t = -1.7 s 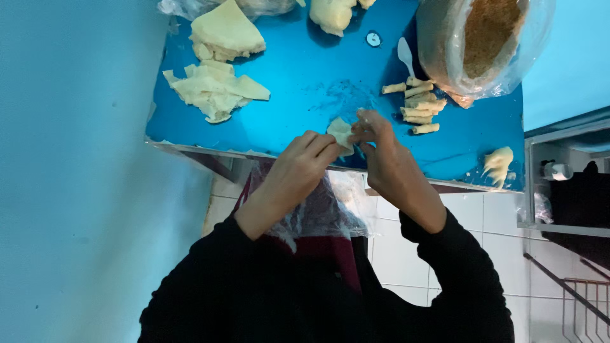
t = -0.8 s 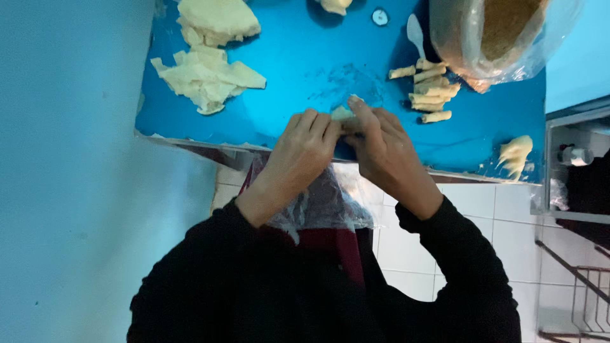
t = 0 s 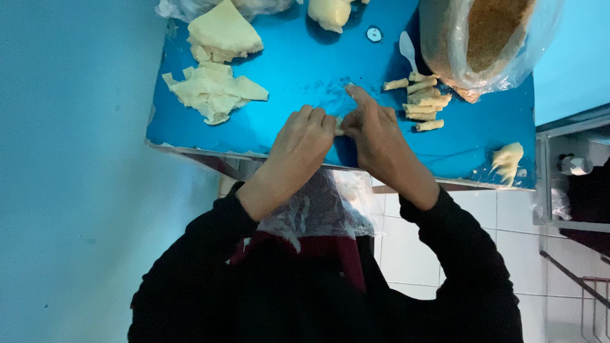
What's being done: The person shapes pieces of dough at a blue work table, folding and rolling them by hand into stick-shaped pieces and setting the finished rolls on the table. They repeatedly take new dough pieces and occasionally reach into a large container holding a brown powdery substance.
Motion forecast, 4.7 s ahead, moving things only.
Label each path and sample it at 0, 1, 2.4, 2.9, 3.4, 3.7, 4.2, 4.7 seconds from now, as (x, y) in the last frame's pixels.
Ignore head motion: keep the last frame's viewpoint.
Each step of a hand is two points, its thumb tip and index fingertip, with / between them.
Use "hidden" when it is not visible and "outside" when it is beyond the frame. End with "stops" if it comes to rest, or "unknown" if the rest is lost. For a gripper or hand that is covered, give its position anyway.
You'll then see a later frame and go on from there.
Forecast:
thin dough wrapper: hidden hidden (355, 8) (349, 135) (356, 136) stops
left hand: (320, 133)/(324, 129) (215, 58)/(208, 25) (227, 37)/(199, 0) (330, 171)/(335, 146) (338, 174)/(338, 143) (342, 182)/(341, 157) (352, 183)/(357, 155) (356, 177)/(358, 146)
right hand: (351, 129)/(349, 89) (432, 99)/(431, 64) outside (392, 138)/(362, 113) (393, 115)/(370, 89) (493, 193)/(488, 158) (494, 182)/(471, 163) (385, 117)/(370, 95)

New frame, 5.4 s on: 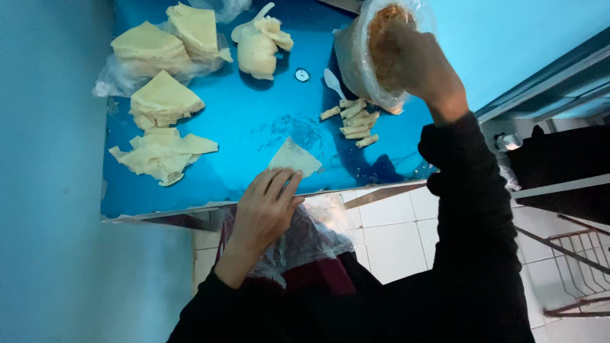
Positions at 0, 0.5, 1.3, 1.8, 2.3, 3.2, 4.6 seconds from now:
thin dough wrapper: (294, 160) (294, 160) (294, 160) (292, 157) (294, 156) (287, 147) (286, 131)
left hand: (302, 201)/(299, 174) (286, 182)/(277, 164) (275, 170)/(266, 166) (282, 163)/(274, 159) (283, 177)/(286, 159) (285, 165)/(285, 158) (292, 138)/(274, 104)
right hand: (395, 61)/(383, 39) (385, 67)/(389, 19) (304, 163)/(297, 142) (314, 160)/(297, 131) (322, 155)/(307, 125) (301, 155)/(284, 114) (311, 150)/(291, 113)

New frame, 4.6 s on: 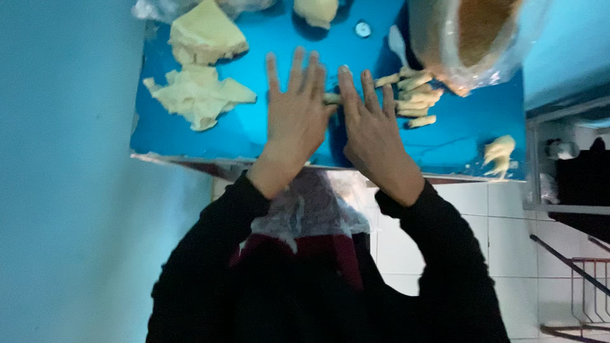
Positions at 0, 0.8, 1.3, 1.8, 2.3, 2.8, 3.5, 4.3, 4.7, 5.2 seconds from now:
bunch of dough rolls: (417, 97) (421, 103) (420, 95) (321, 101) (324, 123) (327, 120) (312, 235) (391, 216) hidden hidden
left hand: (336, 106)/(325, 64) (382, 109)/(411, 66) (402, 77)/(400, 57) (289, 72)/(310, 54) (295, 99)/(311, 82) (278, 98)/(304, 86) (310, 246)/(303, 227) (326, 241)/(329, 222) (277, 259)/(285, 229) (257, 202)/(248, 182)
right hand: (354, 123)/(343, 77) (422, 131)/(443, 92) (403, 103)/(432, 71) (422, 126)/(406, 85) (419, 117)/(433, 82) (407, 102)/(403, 63) (330, 219)/(297, 206) (402, 206)/(395, 202) (388, 168)/(379, 170) (369, 205)/(369, 198)

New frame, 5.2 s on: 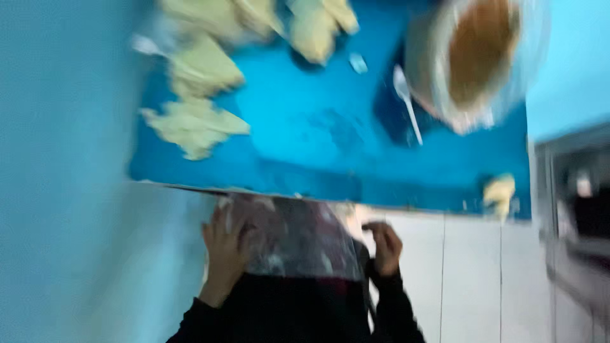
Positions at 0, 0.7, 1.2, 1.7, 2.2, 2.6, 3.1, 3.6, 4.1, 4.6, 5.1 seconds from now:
stack of dough wrappers: (203, 67) (197, 60) (228, 35) (238, 66) (244, 67) (265, 141) (235, 214) (249, 218) (291, 173) (296, 188) (396, 164)
left hand: (252, 229)/(244, 208) (265, 221)/(259, 198) (211, 118)/(217, 92) (225, 78)/(216, 56) (210, 92)/(203, 68) (242, 170)/(230, 139) (157, 185)/(205, 124) (135, 179)/(210, 124) (203, 174)/(257, 126) (181, 163)/(231, 114) (246, 180)/(255, 139)
right hand: (366, 237)/(367, 229) (223, 80)/(206, 43) (249, 42)/(257, 2) (245, 76)/(252, 20) (254, 87)/(266, 19) (276, 159)/(302, 92) (268, 209)/(282, 157) (265, 230)/(271, 189) (295, 205)/(311, 164) (311, 189)/(333, 134) (405, 185)/(411, 137)

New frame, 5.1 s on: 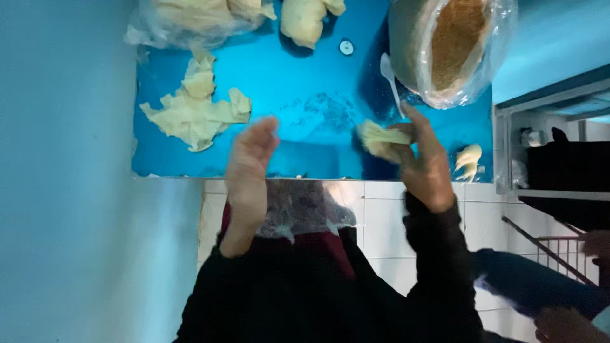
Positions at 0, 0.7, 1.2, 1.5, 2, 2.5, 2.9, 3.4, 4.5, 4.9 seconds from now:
stack of dough wrappers: (383, 140) (303, 119) (311, 121) (302, 123) (241, 103) stops
thin dough wrapper: hidden hidden hidden (342, 116) (331, 146) (324, 161) stops
left hand: (259, 164)/(260, 126) (273, 120)/(285, 109) (300, 123)/(304, 113) (299, 116)/(277, 94) (301, 144)/(299, 121) (312, 187)/(313, 175) (308, 186)/(316, 177) (310, 180)/(312, 172) stops
right hand: (391, 157)/(396, 116) (315, 123)/(353, 60) (330, 128)/(347, 84) (364, 111)/(377, 84) (357, 149)/(357, 124) (460, 193)/(453, 164) (450, 192)/(432, 172) (342, 149)/(320, 133) (441, 78)/(438, 52) (444, 59)/(446, 22)

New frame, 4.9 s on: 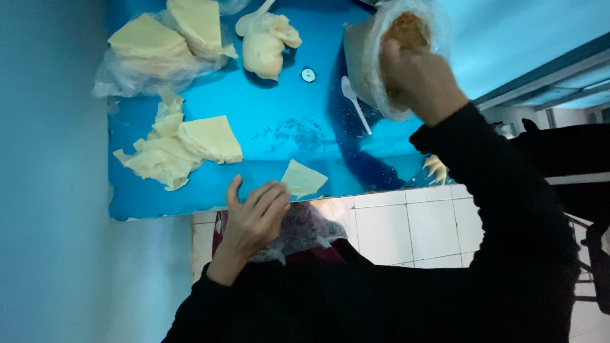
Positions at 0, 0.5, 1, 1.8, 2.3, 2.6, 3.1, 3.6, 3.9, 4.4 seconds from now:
thin dough wrapper: (302, 179) (302, 179) (302, 179) (306, 175) (303, 173) (297, 168) (295, 167) (296, 165) (295, 165) (293, 154)
left hand: (286, 203)/(286, 195) (283, 193)/(270, 186) (280, 187)/(275, 187) (285, 194)/(289, 183) (296, 195)/(297, 184) (293, 183)/(295, 177) (294, 186)/(292, 177) (287, 171)/(288, 173) (287, 178)/(284, 181) (303, 176)/(281, 140)
right hand: (399, 73)/(394, 42) (335, 140)/(346, 113) (314, 181)/(302, 163) (328, 177)/(324, 141) (319, 185)/(313, 150) (310, 185)/(293, 152) (309, 177)/(295, 147) (305, 168)/(292, 124) (311, 173)/(300, 146) (320, 170)/(302, 136)

